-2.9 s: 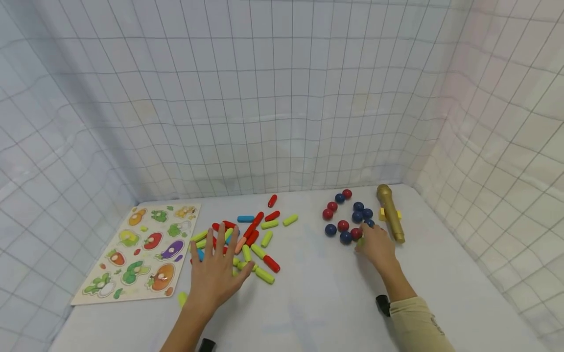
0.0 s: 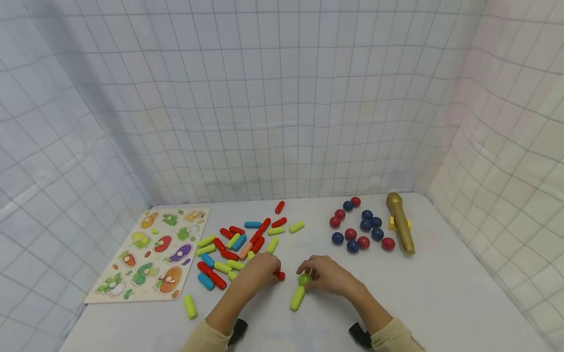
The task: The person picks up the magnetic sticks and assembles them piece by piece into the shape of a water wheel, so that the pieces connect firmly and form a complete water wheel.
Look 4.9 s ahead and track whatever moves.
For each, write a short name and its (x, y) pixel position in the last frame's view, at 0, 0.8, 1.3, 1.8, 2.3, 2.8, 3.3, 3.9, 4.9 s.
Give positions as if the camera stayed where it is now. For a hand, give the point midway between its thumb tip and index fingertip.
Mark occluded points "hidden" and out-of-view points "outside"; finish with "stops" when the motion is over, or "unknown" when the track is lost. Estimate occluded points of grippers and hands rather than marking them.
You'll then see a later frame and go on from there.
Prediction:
lime green magnetic stick: (297, 298) (300, 302) (303, 301) (310, 300) (314, 299) (316, 298) (318, 293) hidden hidden
red magnetic stick: (279, 275) (288, 283) (286, 287) (290, 291) (292, 294) (293, 300) (300, 300) (309, 295) (312, 299)
lime green magnetic stick: (262, 257) (262, 257) (264, 259) (267, 261) (280, 273) (289, 279) (286, 282) (291, 285) (292, 300)
lime green magnetic stick: (247, 271) (247, 271) (247, 271) (247, 271) (247, 271) (247, 271) (250, 271) (253, 272) (289, 283)
left hand: (270, 278) (279, 287) (266, 274) (258, 262) (269, 274) (276, 282) (270, 280) (245, 275) (277, 285)

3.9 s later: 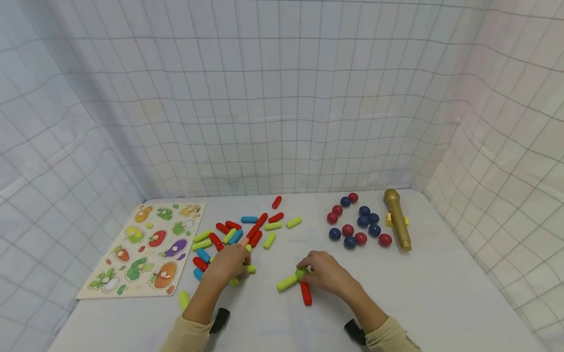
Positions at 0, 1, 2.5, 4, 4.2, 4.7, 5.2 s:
lime green magnetic stick: (287, 283) (289, 297) (301, 299) (307, 298) (307, 299) (311, 295) (312, 295)
lime green magnetic stick: (249, 269) (285, 281) (283, 292) (289, 298) (289, 298) stops
lime green magnetic stick: (234, 282) (234, 282) (258, 274) (282, 287) stops
left hand: (242, 271) (273, 282) (248, 274) (249, 257) (248, 254) stops

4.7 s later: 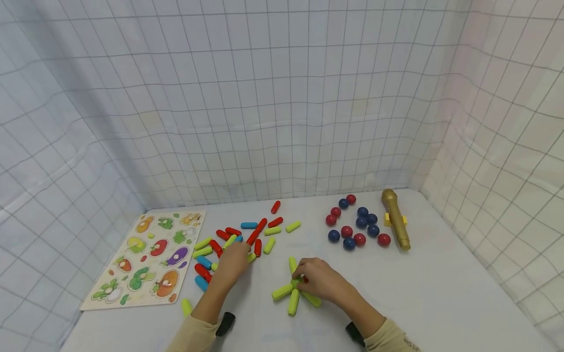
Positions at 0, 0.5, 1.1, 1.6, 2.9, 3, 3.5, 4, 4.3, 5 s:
lime green magnetic stick: (293, 266) (293, 265) (288, 269) (287, 268) hidden hidden (281, 261) (283, 262) (280, 263) hidden
lime green magnetic stick: (311, 297) (312, 297) hidden hidden (305, 286) (305, 287) (304, 292) (303, 291) (305, 291) (305, 284)
lime green magnetic stick: (251, 257) (255, 254) (279, 278) (284, 280) hidden hidden hidden hidden hidden hidden
dark blue magnetic ball: (349, 243) (349, 243) (349, 243) (349, 243) (348, 245) (347, 248) (321, 262) (315, 260) (313, 260) (301, 253)
left hand: (242, 257) (246, 256) (269, 280) (271, 281) (284, 285) stops
right hand: (285, 283) (285, 283) (284, 284) (286, 281) (337, 247) (336, 248) (312, 263) (305, 262) (306, 260) (345, 242)

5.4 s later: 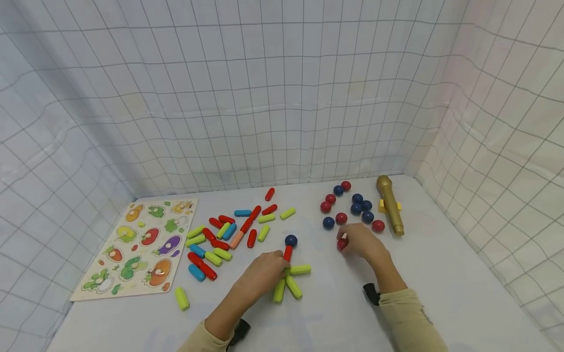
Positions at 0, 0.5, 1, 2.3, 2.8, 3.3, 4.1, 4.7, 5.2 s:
lime green magnetic stick: (300, 269) (299, 267) (299, 265) (288, 256) (289, 255) (289, 255) (273, 255) hidden hidden
lime green magnetic stick: (293, 286) (295, 286) (296, 284) (301, 271) (301, 271) (302, 271) (296, 260) stops
lime green magnetic stick: (279, 290) (281, 291) (283, 291) (298, 284) (299, 285) (298, 285) (302, 274) stops
lime green magnetic stick: hidden hidden hidden (284, 293) (284, 293) (284, 293) (297, 287) stops
dark blue magnetic ball: (291, 241) (288, 241) (284, 240) (259, 252) (259, 252) (259, 252) (245, 274) hidden hidden
red magnetic ball: (342, 244) (318, 262) (314, 257) (290, 243) (290, 243) (290, 244) (267, 248) (262, 252) (262, 251)
dark blue magnetic ball: (329, 223) (329, 223) (329, 223) (329, 249) (320, 262) (318, 267) (303, 249) (298, 246) (299, 245)
red magnetic ball: (341, 218) (341, 218) (341, 218) (341, 218) (341, 218) (341, 218) (340, 220) (336, 239) (320, 257)
right hand: (330, 246) (307, 264) (302, 259) (315, 252) (308, 267) (305, 271) (327, 222) (324, 243) (308, 261)

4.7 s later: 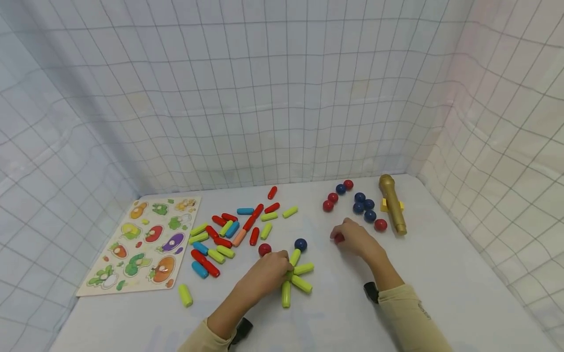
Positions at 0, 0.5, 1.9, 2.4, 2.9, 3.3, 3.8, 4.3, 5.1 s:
lime green magnetic stick: (286, 294) (287, 292) (297, 290) (303, 285) (303, 285) (304, 284) (302, 286) (309, 275) (308, 275)
lime green magnetic stick: (303, 269) (303, 268) (304, 260) (305, 254) (305, 254) (304, 254) (303, 255) (292, 249) (291, 250)
lime green magnetic stick: (301, 284) (301, 282) (307, 275) (311, 268) (311, 268) (310, 266) (309, 267) (304, 256) (303, 257)
dark blue magnetic ball: hidden hidden hidden (271, 299) (271, 299) (270, 300) (267, 298) (290, 309) (289, 309)
red magnetic ball: (264, 250) (265, 250) (258, 259) (260, 260) (260, 260) (258, 263) (256, 261) hidden hidden
dark blue magnetic ball: (300, 244) (301, 243) (292, 240) (291, 237) (292, 238) (287, 238) (289, 238) (269, 246) (268, 247)
red magnetic ball: (338, 238) (322, 255) (314, 250) (314, 244) (314, 244) (311, 242) (311, 243) (291, 238) (290, 238)
red magnetic ball: (380, 225) (380, 225) (369, 231) (338, 255) (327, 264) (326, 260) (326, 264) (313, 244) (312, 245)
dark blue magnetic ball: (370, 216) (370, 216) (370, 216) (370, 216) (370, 216) (370, 216) (369, 216) (368, 217) (320, 275)
right hand: (326, 242) (310, 259) (357, 236) (326, 258) (315, 269) (312, 265) (342, 223) (356, 220) (308, 280)

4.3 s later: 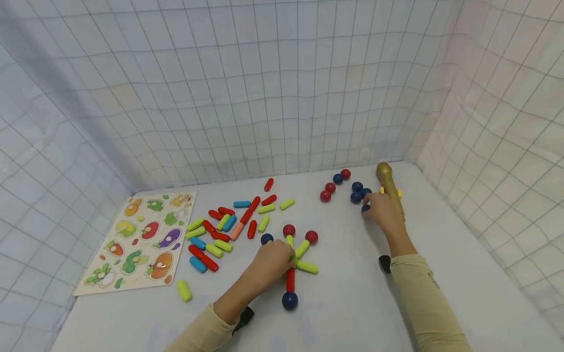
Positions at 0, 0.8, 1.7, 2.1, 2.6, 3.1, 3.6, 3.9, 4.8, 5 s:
red magnetic stick: (291, 280) (290, 281) (290, 281) (289, 280) (289, 281) (309, 278) stops
lime green magnetic stick: hidden hidden hidden hidden (274, 272) (291, 273) stops
lime green magnetic stick: (264, 224) (264, 224) (264, 224) (264, 224) (264, 224) (267, 218) (274, 230) (276, 235) (283, 239) (283, 239)
dark blue magnetic ball: (290, 301) (289, 301) (289, 302) (289, 301) (289, 301) (315, 296) (315, 296) (315, 296) (308, 296) (307, 298)
red magnetic ball: hidden hidden hidden hidden (258, 280) (278, 288) (278, 288) (278, 287) (274, 282) (273, 282)
dark blue magnetic ball: (267, 240) (266, 240) (266, 240) (266, 239) (267, 241) (272, 247) stops
dark blue magnetic ball: (366, 207) (319, 267) hidden hidden hidden (339, 253) (338, 252) (338, 253) hidden hidden
left hand: (286, 263) (285, 263) (285, 263) (285, 261) (252, 227) (259, 222) (267, 226) (269, 232) (277, 229) (272, 206)
right hand: (354, 211) (307, 272) (305, 270) (303, 266) (276, 266) (289, 265) stops

